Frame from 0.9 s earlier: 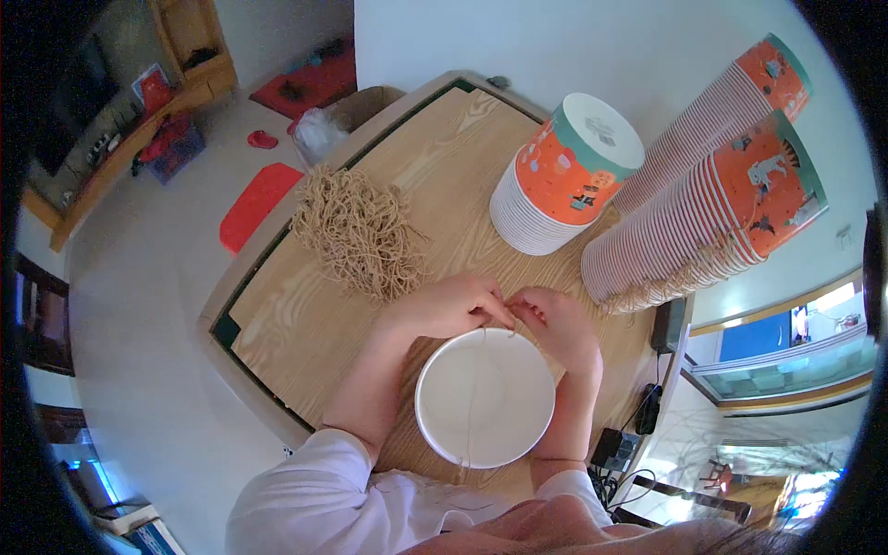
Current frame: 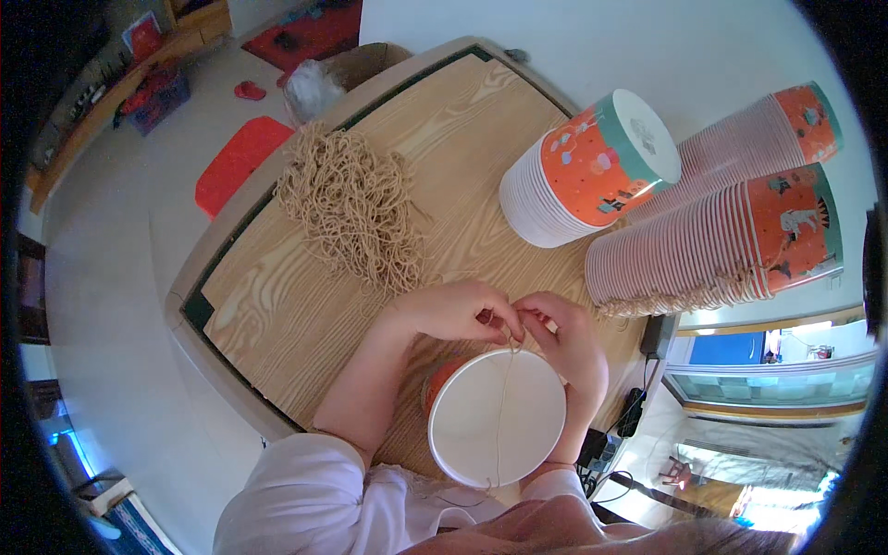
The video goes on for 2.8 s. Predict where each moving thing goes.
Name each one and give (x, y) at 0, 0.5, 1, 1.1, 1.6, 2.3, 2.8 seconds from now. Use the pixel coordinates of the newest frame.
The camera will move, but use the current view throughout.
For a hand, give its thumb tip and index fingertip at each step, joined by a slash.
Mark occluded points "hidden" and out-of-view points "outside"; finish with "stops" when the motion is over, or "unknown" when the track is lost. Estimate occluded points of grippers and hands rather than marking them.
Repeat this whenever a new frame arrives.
right hand: (524, 319)/(519, 307) (531, 319)/(529, 306) (521, 322)/(519, 314) (521, 327)/(520, 320) (521, 343)/(520, 334) (525, 348)/(528, 337) (527, 343)/(534, 337)

